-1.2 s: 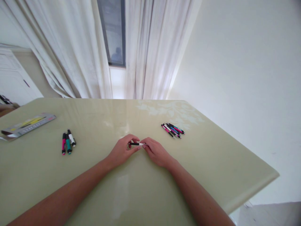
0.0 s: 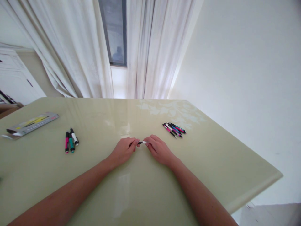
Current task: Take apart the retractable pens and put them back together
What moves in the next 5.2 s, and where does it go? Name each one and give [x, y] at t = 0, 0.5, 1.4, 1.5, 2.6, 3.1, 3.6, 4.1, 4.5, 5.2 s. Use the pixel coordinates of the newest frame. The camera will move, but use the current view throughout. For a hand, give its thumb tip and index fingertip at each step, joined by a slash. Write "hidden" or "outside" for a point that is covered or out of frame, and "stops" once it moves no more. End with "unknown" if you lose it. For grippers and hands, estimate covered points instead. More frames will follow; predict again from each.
white retractable pen: [144, 143] [148, 140] [148, 145] [148, 144] [155, 140] [156, 140] [156, 141] [157, 141] [157, 141] [155, 143]
black pen grip section: [140, 143] [133, 139] [135, 144] [135, 143] [130, 139] [130, 138] [129, 139] [129, 138] [131, 140] [134, 143]
left hand: [139, 140]/[139, 148] [137, 139]/[139, 140] [141, 145]/[143, 145] [139, 145]/[143, 144] [136, 139]/[137, 139] [136, 137]/[137, 139] [137, 138]/[137, 140] [134, 138]/[135, 138] [124, 141]/[124, 144] [135, 142]/[138, 144]
right hand: [147, 143]/[143, 143] [149, 141]/[146, 141] [145, 146]/[146, 146] [147, 146]/[144, 145] [150, 140]/[150, 143] [150, 139]/[151, 143] [150, 140]/[151, 143] [151, 139]/[151, 144] [151, 140]/[151, 144] [149, 142]/[149, 145]

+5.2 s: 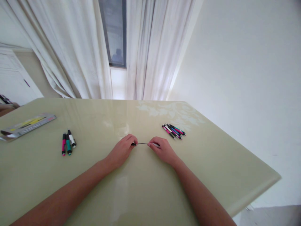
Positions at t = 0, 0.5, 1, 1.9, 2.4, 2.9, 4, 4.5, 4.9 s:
white retractable pen: [155, 145] [159, 139] [165, 146] [159, 138] stops
black pen grip section: [134, 144] [132, 143] [132, 143] [142, 138] [145, 143] stops
thin ink refill: [142, 143] [140, 144] [139, 147] [137, 151] [137, 151] [137, 151] [137, 150] [134, 148] [135, 147]
left hand: [134, 144]/[137, 145] [133, 143]/[136, 146] [134, 143]/[138, 145] [142, 138]/[145, 136] [132, 128]/[135, 126] [133, 142]/[137, 139] [133, 146]/[133, 149] stops
right hand: [149, 143]/[149, 147] [157, 138]/[154, 136] [142, 152]/[145, 151] [157, 138]/[157, 137] [157, 138]/[157, 137] [152, 140]/[152, 137] [143, 142]/[141, 141] [138, 151]/[138, 150] [140, 148]/[140, 148]

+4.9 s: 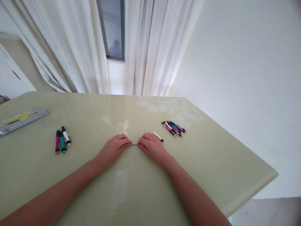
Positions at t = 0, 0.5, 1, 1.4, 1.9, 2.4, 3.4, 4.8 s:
black pen grip section: [144, 141] [144, 141] [144, 141] [144, 141] [144, 141] [137, 139] [121, 134] [126, 137]
thin ink refill: [134, 144] [135, 143] [136, 143] [137, 137] [135, 139] [133, 140] [140, 134] [135, 136]
left hand: [131, 144]/[132, 145] [131, 143]/[130, 145] [131, 143]/[131, 145] [125, 134]/[126, 134] [128, 137]/[129, 138] [131, 141]/[131, 132] [129, 133]/[131, 132] [132, 137]/[132, 138]
right hand: [138, 145]/[139, 146] [141, 142]/[141, 143] [141, 142]/[142, 143] [146, 140]/[146, 141] [145, 141]/[145, 142] [141, 141]/[139, 142] [147, 137]/[144, 138] [156, 135]/[158, 135]

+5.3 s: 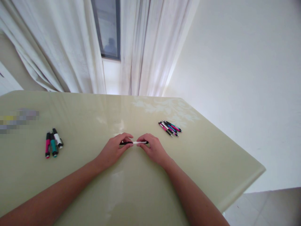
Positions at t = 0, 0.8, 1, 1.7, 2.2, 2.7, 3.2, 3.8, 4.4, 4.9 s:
white retractable pen: [138, 143] [139, 140] [139, 141] [137, 142] [140, 141] [141, 139] [141, 140] [144, 142] [153, 132] [171, 125]
black pen grip section: [127, 143] [129, 139] [128, 140] [130, 142] [133, 139] [134, 138] [135, 140] [138, 142] [146, 129] hidden
left hand: [132, 143]/[133, 140] [132, 141]/[134, 138] [132, 142]/[135, 139] [133, 144]/[135, 139] [129, 136]/[130, 138] [130, 137]/[130, 134] [131, 138]/[130, 141] [133, 144]/[133, 143] [129, 134]/[130, 126] [77, 130]/[65, 130]
right hand: [138, 144]/[137, 143] [139, 142]/[138, 140] [138, 143]/[138, 141] [139, 142]/[137, 148] [142, 139]/[141, 146] [143, 138]/[142, 144] [143, 138]/[143, 144] [142, 136]/[141, 137] [151, 132]/[151, 130] [173, 126]/[172, 123]

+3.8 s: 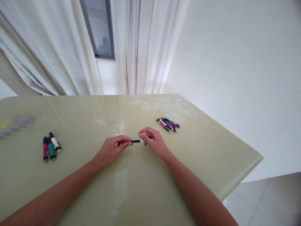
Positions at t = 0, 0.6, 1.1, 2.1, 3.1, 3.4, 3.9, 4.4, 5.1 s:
white retractable pen: [142, 141] [150, 130] [169, 122] hidden hidden hidden hidden hidden hidden
black pen grip section: [135, 141] [142, 127] hidden hidden hidden hidden hidden hidden hidden
white retractable pen: [55, 142] [55, 142] [59, 145] [129, 145] [134, 138] [135, 140] [134, 139] [136, 138] [138, 136]
left hand: [131, 143]/[132, 142] [126, 134]/[127, 126] [75, 134]/[62, 135] [130, 145]/[130, 145] [126, 138]/[125, 142] [127, 139]/[126, 144] [128, 140]/[126, 143] [125, 139]/[126, 137] [122, 135]/[127, 134]
right hand: [139, 135]/[139, 136] [148, 130]/[148, 128] [171, 123]/[170, 120] [134, 146]/[134, 145] [140, 139]/[142, 144] [141, 139]/[142, 144] [141, 139]/[142, 144] [141, 137]/[142, 143] [143, 134]/[145, 141]

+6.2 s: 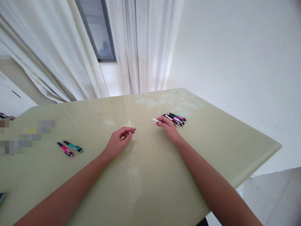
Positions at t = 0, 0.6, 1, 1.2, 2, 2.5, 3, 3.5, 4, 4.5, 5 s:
white retractable pen: [157, 121] [158, 124] [158, 124] [158, 124] [158, 124] [158, 124] [158, 124] [158, 124] [158, 125] [166, 123] [163, 125]
black pen grip section: [131, 132] [128, 137] [127, 136] [126, 136] [128, 140] [129, 139] [130, 139] [130, 139] [130, 135] [148, 126] [150, 130]
thin ink refill: [135, 129] [137, 135] [145, 130] [147, 130] [144, 127] [147, 127] [147, 129] [147, 133] stops
left hand: [133, 133]/[135, 130] [135, 136]/[137, 136] [135, 134]/[134, 135] [135, 134]/[135, 135] [139, 139]/[140, 140] [138, 138]/[139, 138] [138, 138]/[139, 139] [138, 138]/[139, 139] [138, 134]/[141, 133] [151, 124]/[152, 124] [144, 135]/[144, 135]
right hand: [159, 122]/[156, 122] [149, 131]/[148, 128] [153, 129]/[152, 131] [154, 131]/[153, 131] [141, 140]/[140, 139] [152, 126]/[152, 127] [151, 126]/[150, 126] [151, 131]/[149, 133] [155, 125]/[153, 125] [162, 121]/[160, 122] [153, 126]/[150, 127]

